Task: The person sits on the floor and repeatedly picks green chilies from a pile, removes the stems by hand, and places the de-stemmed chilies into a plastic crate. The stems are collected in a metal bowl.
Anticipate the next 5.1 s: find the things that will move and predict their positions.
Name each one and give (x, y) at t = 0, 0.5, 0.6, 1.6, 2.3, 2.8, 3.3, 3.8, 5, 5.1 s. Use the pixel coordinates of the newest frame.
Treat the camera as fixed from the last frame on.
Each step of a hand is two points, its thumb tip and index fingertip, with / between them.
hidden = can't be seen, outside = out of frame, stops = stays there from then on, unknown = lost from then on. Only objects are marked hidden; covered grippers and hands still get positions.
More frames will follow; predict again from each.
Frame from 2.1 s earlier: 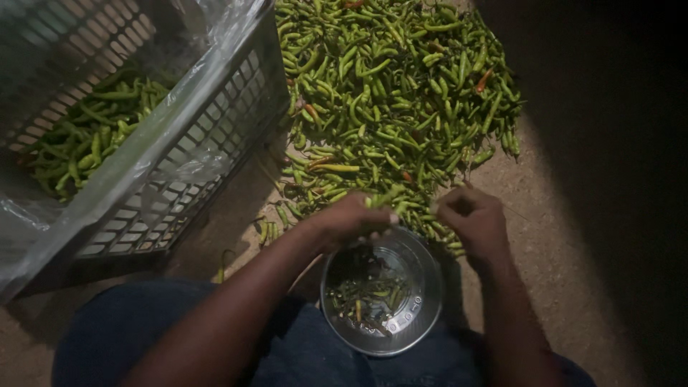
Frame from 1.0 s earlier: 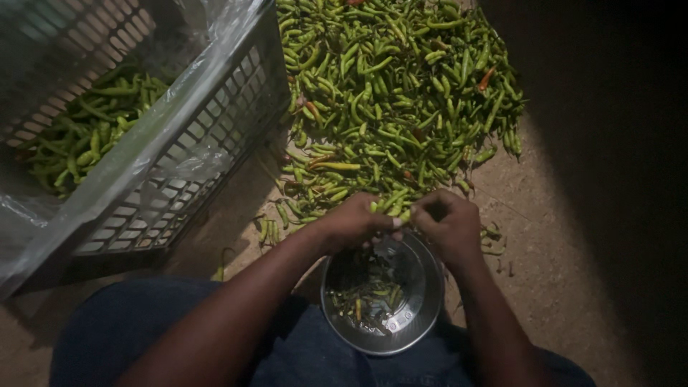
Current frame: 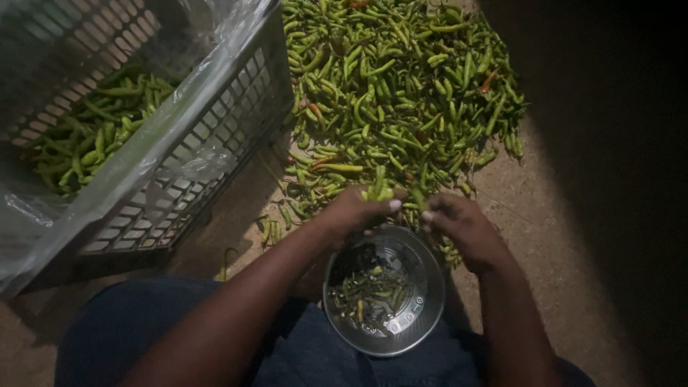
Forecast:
bunch of green chilies: (378, 190) (368, 181) (360, 174) (375, 191) (369, 184) (373, 190) (370, 180) (36, 48) hidden hidden
left hand: (396, 204)/(401, 198) (392, 194)/(390, 190) (388, 185)/(383, 185) (395, 205)/(398, 195) (389, 196)/(391, 185) (391, 206)/(387, 196) (395, 194)/(390, 178) (121, 43)/(62, 29) (364, 215)/(376, 193) (365, 211)/(375, 194)
right hand: (427, 217)/(426, 220) (388, 246)/(397, 250) (391, 255)/(390, 250) (407, 211)/(405, 209) (422, 203)/(424, 202) (404, 213)/(409, 204) (410, 216)/(413, 209) (431, 202)/(434, 201) (421, 203)/(426, 199) (420, 204)/(424, 201)

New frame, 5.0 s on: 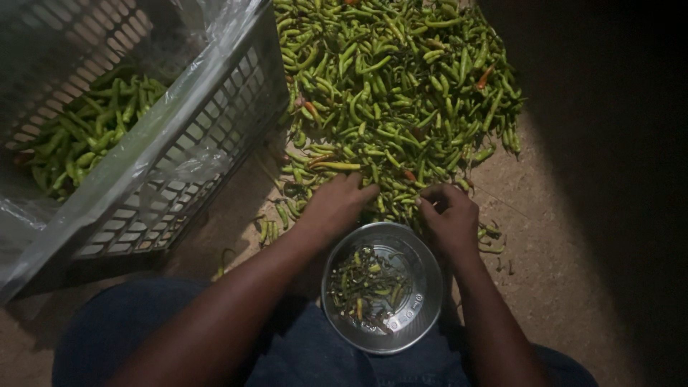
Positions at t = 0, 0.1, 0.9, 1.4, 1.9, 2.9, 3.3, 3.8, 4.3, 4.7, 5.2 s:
few green chilies: hidden hidden (383, 206) (380, 219) (377, 223) (362, 200) (355, 210) (394, 213) (380, 206) (378, 201) (382, 214)
left hand: (362, 213)/(374, 191) (363, 209)/(372, 192) (394, 205)/(392, 194) (393, 207)/(392, 202) (392, 211)/(389, 206) (371, 173)/(381, 171) (372, 184)/(380, 175) (393, 213)/(385, 217) (394, 218)/(399, 212) (392, 223)/(399, 186) (393, 240)/(406, 199)
right hand: (419, 200)/(424, 196) (418, 201)/(422, 198) (409, 203)/(406, 194) (407, 209)/(408, 199) (436, 198)/(444, 203) (385, 249)/(394, 248) (388, 237)/(388, 229) (415, 209)/(417, 206) (401, 215)/(402, 214) (403, 215)/(405, 206) (395, 220)/(395, 216)

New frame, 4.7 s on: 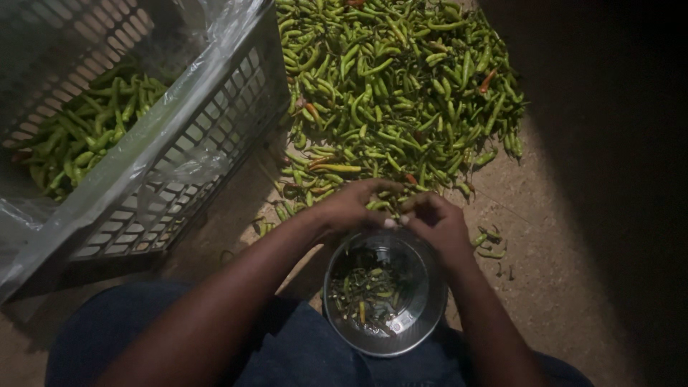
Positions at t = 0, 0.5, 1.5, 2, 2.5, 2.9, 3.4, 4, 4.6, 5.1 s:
few green chilies: (378, 204) (382, 217) (383, 227) (366, 196) (123, 87) hidden hidden hidden hidden hidden
handful of green chilies: hidden hidden hidden hidden hidden hidden (363, 191) (388, 181) hidden hidden
left hand: (392, 227)/(400, 189) (393, 244)/(407, 202) (391, 242)/(394, 244) (367, 213)/(384, 213) (102, 38)/(86, 23) (341, 138)/(341, 127) (364, 206)/(382, 179) (380, 196)/(387, 159) (371, 176)/(404, 150) (377, 160)/(379, 154)
right hand: (403, 218)/(405, 209) (395, 223)/(396, 219) (401, 231)/(401, 228) (420, 217)/(415, 222) (387, 257)/(389, 256) (382, 257)/(385, 256) (378, 256)/(380, 254) (427, 205)/(426, 203) (434, 197)/(440, 193) (416, 214)/(413, 193)

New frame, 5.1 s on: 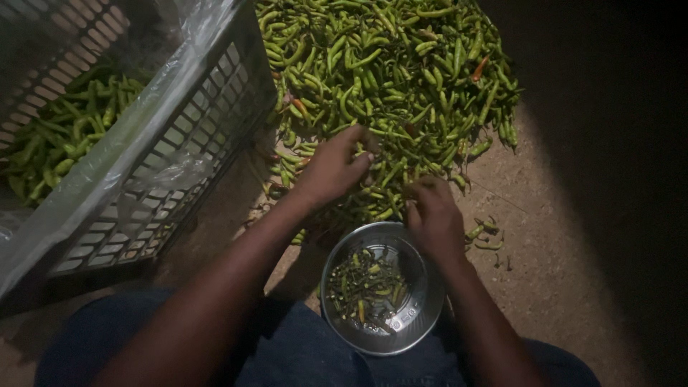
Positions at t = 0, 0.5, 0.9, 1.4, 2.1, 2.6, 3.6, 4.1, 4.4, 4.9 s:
handful of green chilies: hidden hidden hidden hidden hidden hidden (375, 198) (387, 202) (397, 189) hidden
left hand: (370, 155)/(372, 148) (381, 182)/(373, 180) (374, 168)/(374, 174) (390, 209)/(391, 203) (388, 220)/(378, 213) (390, 195)/(387, 193) (354, 210)/(356, 182) (354, 216)/(357, 191) (379, 201)/(380, 179) (382, 159)/(380, 136)
right hand: (412, 207)/(408, 186) (392, 218)/(385, 186) (390, 214)/(387, 188) (407, 200)/(400, 197) (396, 208)/(394, 200) (441, 184)/(432, 186) (385, 214)/(387, 180) (399, 226)/(416, 186) (411, 199)/(417, 173) (439, 184)/(443, 160)

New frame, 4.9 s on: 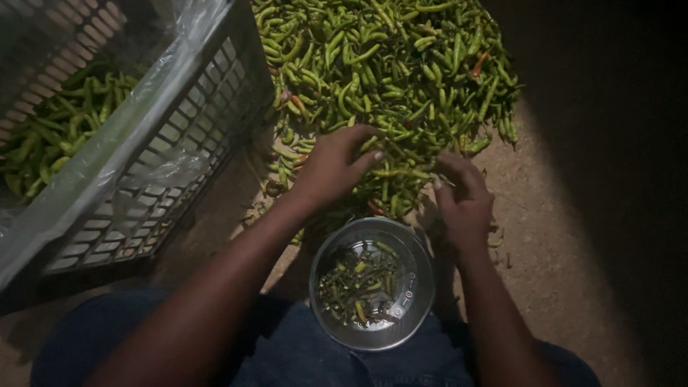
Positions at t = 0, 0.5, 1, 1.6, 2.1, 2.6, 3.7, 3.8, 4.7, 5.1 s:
small bunch of green chilies: hidden hidden (393, 190) (377, 180) (362, 164) (388, 187) (377, 160) (378, 162) (394, 199) (366, 179)
left hand: (381, 156)/(379, 133) (363, 198)/(367, 180) (392, 195)/(393, 181) (386, 190)/(380, 185) (374, 173)/(374, 171) (390, 184)/(392, 187) (376, 153)/(384, 152) (378, 165)/(387, 148) (394, 204)/(385, 210) (365, 165)/(367, 174)
right hand: (438, 181)/(442, 157) (395, 199)/(407, 185) (412, 190)/(410, 184) (417, 191)/(420, 188) (393, 211)/(389, 184) (412, 191)/(412, 180) (397, 213)/(400, 197) (405, 206)/(410, 201) (409, 200)/(409, 198) (389, 208)/(389, 193)

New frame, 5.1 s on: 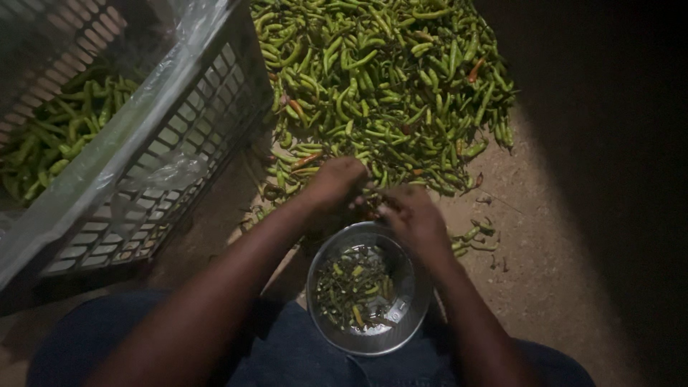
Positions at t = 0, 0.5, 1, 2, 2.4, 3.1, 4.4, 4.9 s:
small bunch of green chilies: (363, 183) (388, 176) (386, 189) (370, 160) (368, 160) (381, 191) (382, 190) (389, 189)
left hand: (362, 169)/(365, 178) (388, 186)/(395, 167) (396, 196)/(392, 190) (382, 166)/(380, 175) (377, 165)/(379, 173) (392, 200)/(389, 207) (393, 200)/(389, 204) (380, 197)/(388, 180)
right hand: (387, 212)/(387, 196) (400, 207)/(404, 193) (415, 195)/(409, 188) (410, 201)/(414, 190) (375, 252)/(387, 246) (409, 203)/(407, 197) (424, 195)/(421, 199) (414, 199)/(412, 203)

